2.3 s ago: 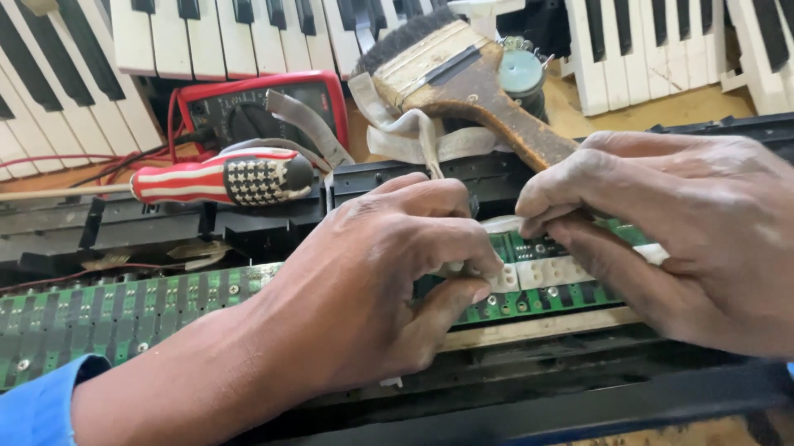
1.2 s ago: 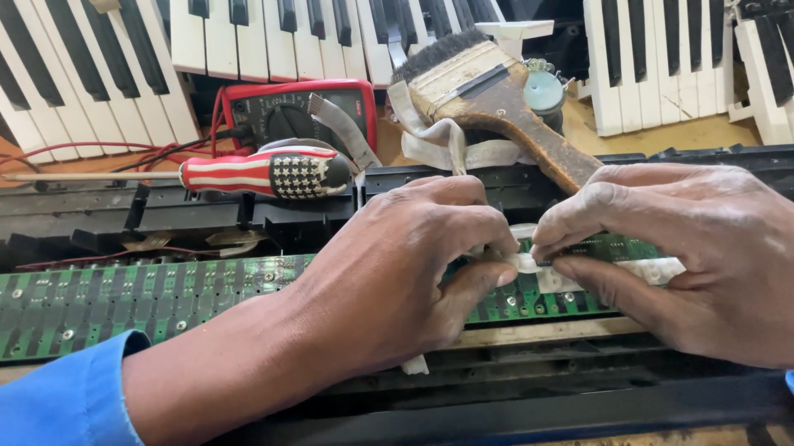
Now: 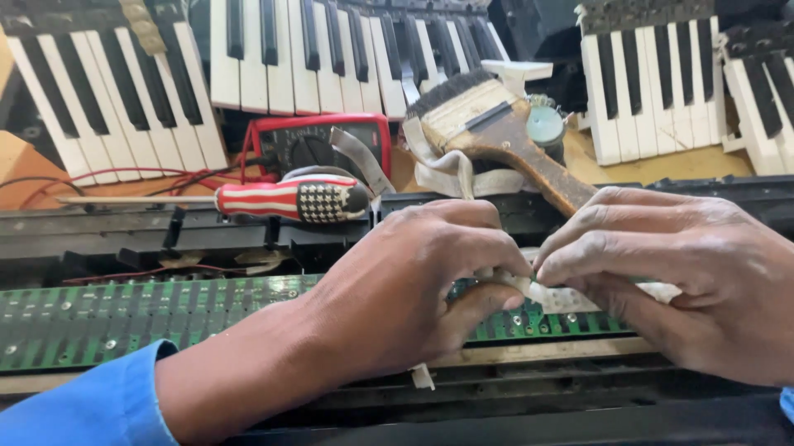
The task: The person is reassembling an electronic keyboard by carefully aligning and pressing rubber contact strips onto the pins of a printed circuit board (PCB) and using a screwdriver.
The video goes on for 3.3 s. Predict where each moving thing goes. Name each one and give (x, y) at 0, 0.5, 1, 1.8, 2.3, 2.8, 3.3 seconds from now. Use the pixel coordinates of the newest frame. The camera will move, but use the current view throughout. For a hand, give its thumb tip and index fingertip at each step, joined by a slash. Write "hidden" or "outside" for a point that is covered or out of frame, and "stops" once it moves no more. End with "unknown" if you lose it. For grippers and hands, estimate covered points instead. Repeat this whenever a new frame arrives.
stars-and-stripes screwdriver: (258, 199) (258, 199) (258, 199) (268, 79) outside outside hidden
white rubber contact strip: (509, 280) (516, 262) (499, 292) (501, 289) (503, 280) (510, 42) (527, 55)
left hand: (521, 298)/(526, 288) (502, 267)/(527, 241) (491, 299)/(511, 272) (496, 284)/(521, 260) (487, 272)/(511, 256) (514, 54)/(525, 40) (568, 287)/(590, 259)
right hand: (572, 287)/(538, 285) (572, 222)/(567, 195) (538, 182)/(524, 154) (303, 41)/(322, 50) outside outside unknown

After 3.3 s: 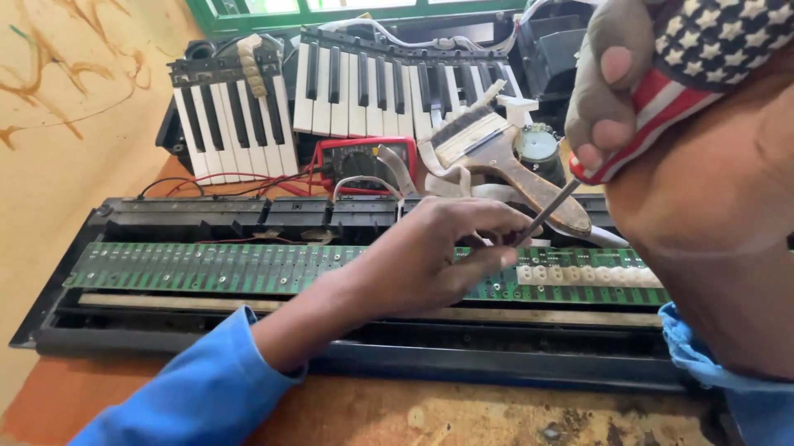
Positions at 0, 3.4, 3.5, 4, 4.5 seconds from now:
stars-and-stripes screwdriver: (639, 124) (553, 125) (571, 131) (557, 119) (546, 120)
left hand: (516, 253)/(536, 236) (534, 232)/(507, 235) (523, 230)/(525, 232) (523, 229)/(518, 230) (534, 230)/(507, 229)
right hand: outside/(641, 53) outside/(585, 32) outside/(606, 29) (673, 15)/(577, 54) (533, 41)/(544, 58)

